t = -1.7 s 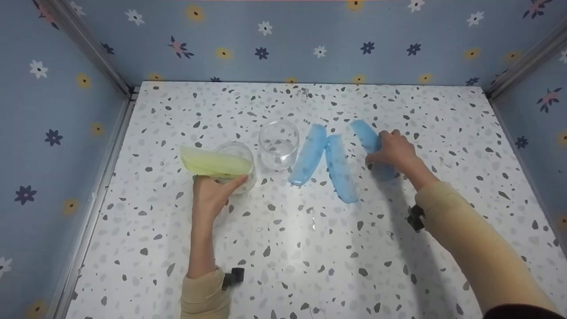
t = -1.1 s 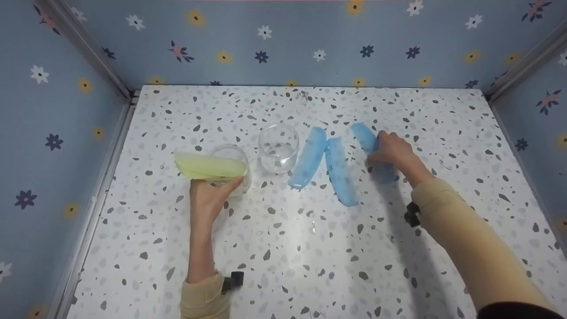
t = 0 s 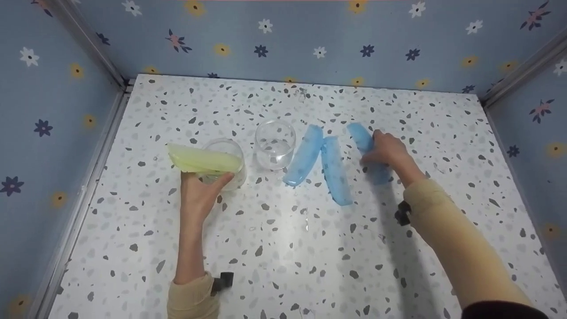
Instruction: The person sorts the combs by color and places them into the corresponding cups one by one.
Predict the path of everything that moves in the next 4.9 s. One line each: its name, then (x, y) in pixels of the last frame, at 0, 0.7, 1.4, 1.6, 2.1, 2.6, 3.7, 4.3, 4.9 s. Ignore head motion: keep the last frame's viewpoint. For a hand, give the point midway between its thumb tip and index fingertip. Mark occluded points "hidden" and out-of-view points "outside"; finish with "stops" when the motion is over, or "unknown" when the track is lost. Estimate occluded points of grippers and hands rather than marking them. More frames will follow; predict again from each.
blue plastic comb: (370, 152) (369, 152) (369, 148) (369, 146) (368, 139) (367, 131) (365, 114) (353, 103) (327, 100)
clear plastic cup: (275, 144) (275, 144) (275, 144) (275, 144) (275, 144) (276, 145) (276, 145) (281, 152) (287, 157)
left hand: (210, 159) (180, 132) (247, 115) (255, 115) (266, 120) (268, 131) (268, 134) (274, 140) (281, 143)
right hand: (362, 146) (361, 147) (362, 141) (363, 138) (362, 130) (362, 122) (362, 108) (350, 98) (323, 98)

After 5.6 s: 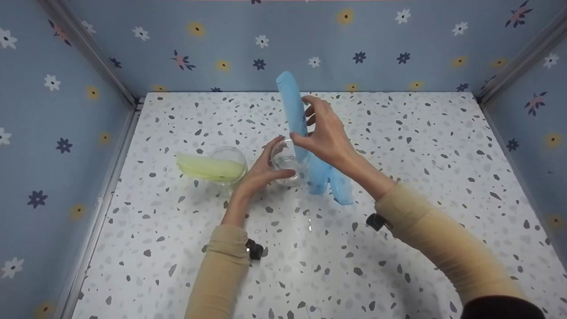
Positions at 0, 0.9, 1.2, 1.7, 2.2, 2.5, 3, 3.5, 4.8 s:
blue plastic comb: (295, 116) (281, 136) (279, 142) (282, 151) stops
right hand: (290, 113) (277, 132) (275, 137) (279, 135) (302, 126) (312, 126) (324, 133) (330, 143) (333, 163)

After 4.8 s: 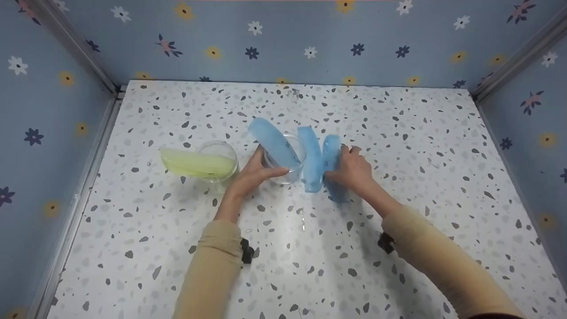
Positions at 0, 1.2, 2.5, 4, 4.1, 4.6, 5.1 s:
blue plastic comb: (334, 168) (334, 155) (322, 106) (285, 125) (284, 129) (279, 135) (274, 146)
right hand: (327, 159) (330, 145) (318, 103) (280, 120) (278, 123) (274, 132) (276, 131)

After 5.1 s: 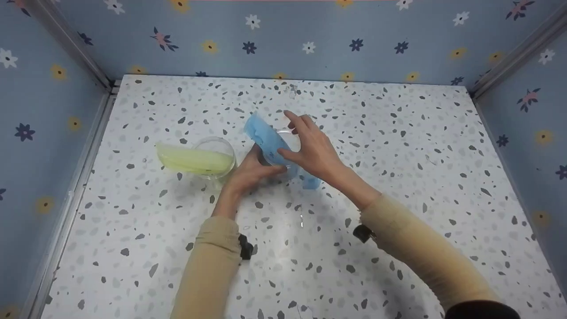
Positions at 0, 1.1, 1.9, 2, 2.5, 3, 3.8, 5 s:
blue plastic comb: (310, 179) (310, 179) (311, 156) (310, 156) (309, 155) (308, 155) (316, 153) (333, 129)
right hand: (274, 126) (311, 126) (306, 139) (305, 141) (304, 143) (304, 145) (310, 143) (330, 116)

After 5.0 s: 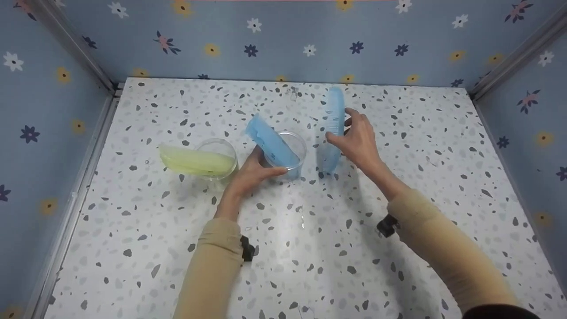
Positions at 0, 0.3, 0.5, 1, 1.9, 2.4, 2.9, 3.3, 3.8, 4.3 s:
blue plastic comb: (334, 130) (338, 117) (337, 111) (329, 98) (297, 110) (289, 124) (283, 132) (276, 138) stops
right hand: (330, 117) (333, 107) (333, 100) (324, 89) (292, 101) (283, 114) (277, 123) (276, 127) (280, 127) (293, 128)

